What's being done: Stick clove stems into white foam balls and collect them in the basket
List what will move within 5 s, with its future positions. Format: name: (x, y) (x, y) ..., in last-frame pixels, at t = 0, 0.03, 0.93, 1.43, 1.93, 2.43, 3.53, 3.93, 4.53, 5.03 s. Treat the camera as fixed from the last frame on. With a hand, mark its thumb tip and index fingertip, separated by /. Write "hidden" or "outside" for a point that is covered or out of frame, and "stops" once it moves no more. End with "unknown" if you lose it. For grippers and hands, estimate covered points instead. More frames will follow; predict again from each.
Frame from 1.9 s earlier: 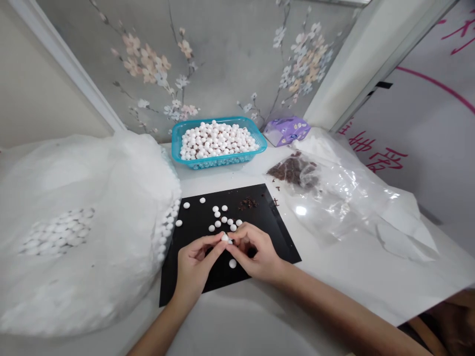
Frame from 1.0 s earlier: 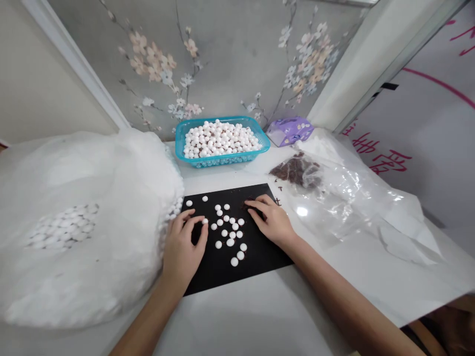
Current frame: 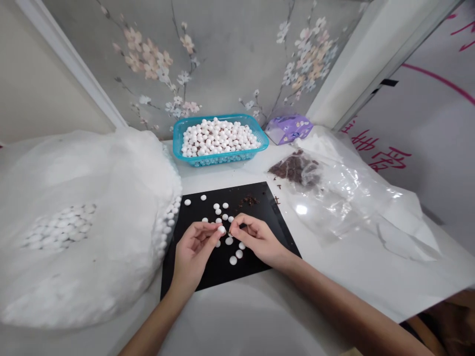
white foam ball: (187, 202) (187, 202) (187, 202) (187, 202) (187, 202) (190, 214) (230, 237) stops
left hand: (221, 233)/(216, 229) (221, 233)/(216, 230) (223, 236)/(207, 245) (210, 227)/(203, 223) (204, 221)/(199, 203) (191, 217)/(193, 207) (227, 237)/(226, 235) (227, 237)/(227, 236) (224, 237)/(225, 236) (224, 236)/(224, 235)
right hand: (233, 228)/(235, 234) (233, 229)/(234, 234) (230, 235)/(233, 235) (232, 226)/(238, 224) (260, 205)/(256, 199) (246, 214)/(238, 211) (238, 232)/(236, 236) (237, 234)/(235, 237) (232, 240)/(232, 236) (230, 240)/(229, 237)

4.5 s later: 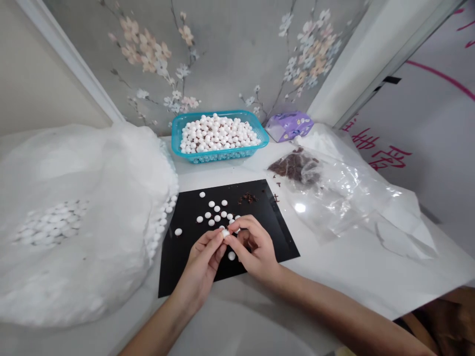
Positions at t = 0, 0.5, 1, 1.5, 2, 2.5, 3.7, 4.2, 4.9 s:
white foam ball: (226, 233) (225, 233) (198, 217) (204, 217) (210, 216) stops
left hand: (222, 235)/(223, 233) (221, 233)/(222, 232) (199, 220)/(198, 217) (213, 227)/(218, 210) (201, 219)/(201, 215) (205, 221)/(204, 214) (221, 233)/(222, 226) (225, 238)/(225, 232) (225, 241)/(227, 235)
right hand: (230, 238)/(230, 233) (228, 237)/(226, 234) (246, 213)/(249, 204) (249, 207)/(245, 204) (253, 205)/(248, 204) (252, 208)/(249, 210) (235, 229)/(239, 234) stops

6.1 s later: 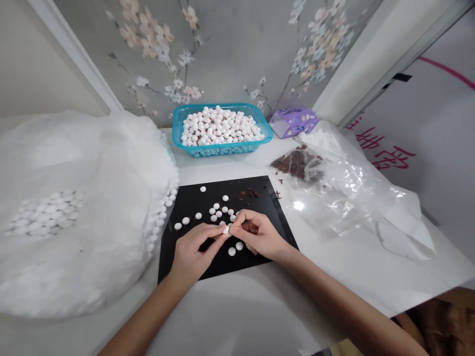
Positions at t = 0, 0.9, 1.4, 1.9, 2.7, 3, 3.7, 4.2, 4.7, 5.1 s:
white foam ball: (226, 229) (209, 204) hidden hidden hidden hidden hidden hidden hidden hidden
white foam ball: hidden hidden hidden (227, 205) (242, 214) (246, 219) (245, 219) (244, 219) (243, 215) (238, 210)
left hand: (224, 237)/(227, 234) (208, 207)/(209, 191) (196, 192)/(202, 188) (229, 209)/(226, 208) (244, 220)/(245, 215) (248, 224)/(246, 218) (248, 223)/(247, 220) (246, 223)/(246, 221) (246, 219)/(245, 213) (237, 213)/(239, 206)
right hand: (230, 230)/(238, 232) (248, 203)/(243, 205) (253, 202)/(249, 200) (247, 204)/(243, 206) (257, 215)/(252, 209) (257, 217)/(254, 215) (258, 221)/(251, 219) (256, 228)/(248, 218) (260, 224)/(257, 209) (259, 221)/(256, 206)

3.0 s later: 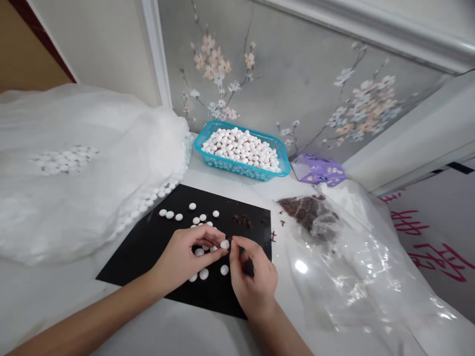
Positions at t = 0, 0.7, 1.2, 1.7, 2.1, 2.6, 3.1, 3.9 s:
white foam ball: (225, 244) (224, 244) (222, 244) (224, 239) (221, 230) (206, 220) (203, 218) hidden
left hand: (224, 251)/(226, 244) (225, 249)/(225, 246) (223, 248)/(224, 247) (223, 244)/(227, 238) (217, 231)/(225, 226) (204, 224)/(209, 219) (190, 211)/(197, 210) (203, 217)/(213, 214)
right hand: (237, 248)/(234, 243) (236, 252)/(227, 246) (231, 261)/(225, 243) (237, 258)/(240, 238) (238, 254)/(240, 235) (238, 254)/(239, 235) (235, 253)/(234, 237) (196, 277)/(225, 235)

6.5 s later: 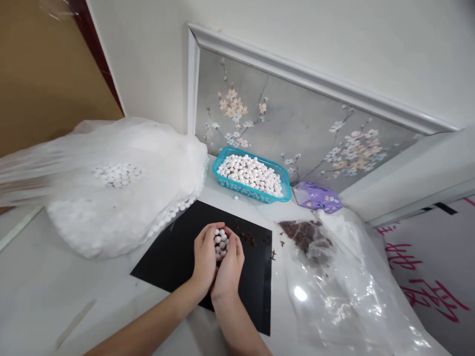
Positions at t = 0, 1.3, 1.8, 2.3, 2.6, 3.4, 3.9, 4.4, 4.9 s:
white foam ball: (236, 197) (236, 197) (236, 197) (236, 197) (236, 197) (244, 195) (251, 201) (247, 183) hidden
right hand: (233, 235)/(225, 230) (248, 224)/(239, 231) unknown

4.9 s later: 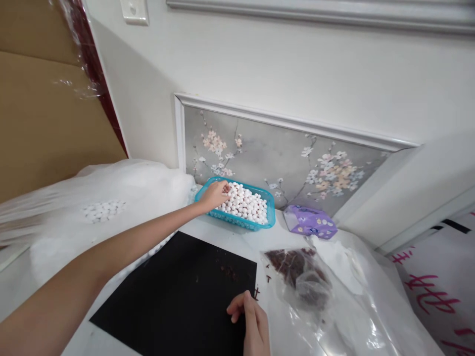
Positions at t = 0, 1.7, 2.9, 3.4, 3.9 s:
teal plastic basket of foam balls: (236, 204) (237, 203) (214, 256) (214, 260) (212, 220)
left hand: (229, 197)/(230, 193) (206, 191)/(203, 199) (150, 207)/(170, 213) (149, 209)/(168, 211) (168, 196)/(176, 204)

